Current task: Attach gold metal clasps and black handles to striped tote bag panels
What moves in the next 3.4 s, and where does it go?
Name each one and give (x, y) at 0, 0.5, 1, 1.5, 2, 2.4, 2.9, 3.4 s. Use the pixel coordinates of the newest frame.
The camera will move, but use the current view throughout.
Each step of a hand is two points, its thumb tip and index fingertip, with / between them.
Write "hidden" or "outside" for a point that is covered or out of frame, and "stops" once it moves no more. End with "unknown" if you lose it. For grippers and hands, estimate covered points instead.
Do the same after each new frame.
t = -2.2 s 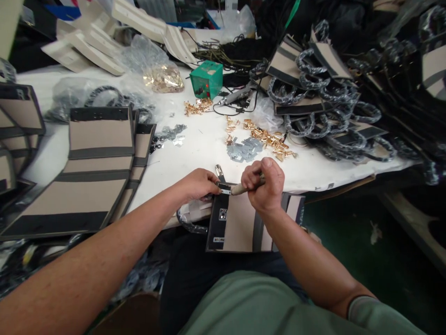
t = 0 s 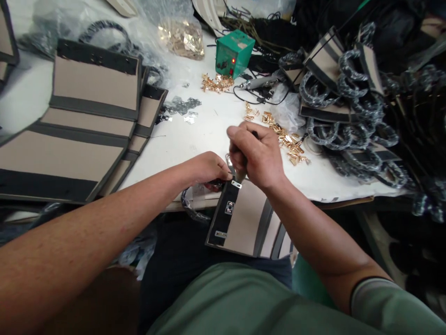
hand tool with tape-wrapped grip: (243, 165) (231, 153) (231, 160) (247, 174) (252, 173) (258, 175) (264, 176) (398, 252)
beige and black striped bag panel: (249, 220) (250, 220) (250, 221) (250, 222) (250, 220) (249, 224) (253, 223) (324, 243)
right hand: (229, 132)/(237, 157) (206, 144)/(224, 167) (211, 161)/(225, 177) (253, 155)/(252, 175) (246, 155)/(247, 171) (256, 157)/(257, 173) (252, 175)/(251, 174) (368, 246)/(359, 244)

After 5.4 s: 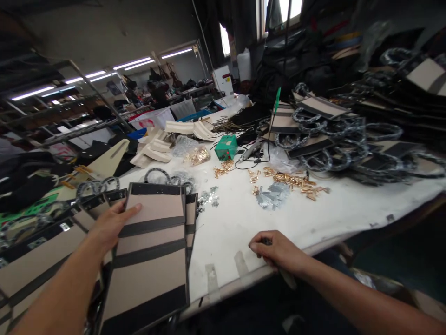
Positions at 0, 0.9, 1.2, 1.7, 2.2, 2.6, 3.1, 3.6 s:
hand tool with tape-wrapped grip: (281, 267) (389, 321) outside outside (304, 256) hidden hidden hidden
beige and black striped bag panel: hidden outside (248, 317) (234, 301) (233, 302) (234, 303) (232, 305) (230, 304)
right hand: (251, 244)/(252, 250) outside (319, 300)/(323, 320) (305, 274)/(305, 288) (292, 258)/(283, 241) (280, 256)/(273, 236) stops

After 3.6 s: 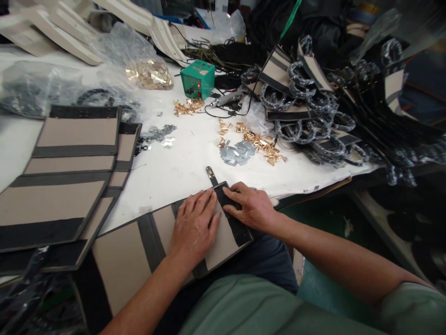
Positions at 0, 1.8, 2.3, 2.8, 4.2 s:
hand tool with tape-wrapped grip: hidden (226, 181) (241, 180) (261, 180) (227, 194)
beige and black striped bag panel: (162, 244) (170, 245) (187, 236) (203, 228) (173, 257)
left hand: (217, 214)/(217, 194) (214, 204)/(215, 195) unknown
right hand: (227, 207)/(222, 189) (220, 192)/(217, 191) unknown

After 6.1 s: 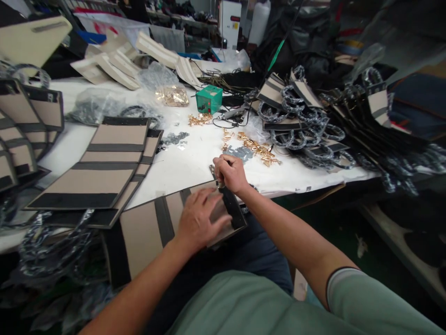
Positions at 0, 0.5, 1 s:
hand tool with tape-wrapped grip: (226, 169) (227, 172) (215, 167)
left hand: (227, 215)/(221, 195) (226, 241)/(231, 209) (227, 241)/(230, 209)
right hand: (213, 159)/(220, 175) (223, 148)/(227, 168) (196, 162)/(209, 175)

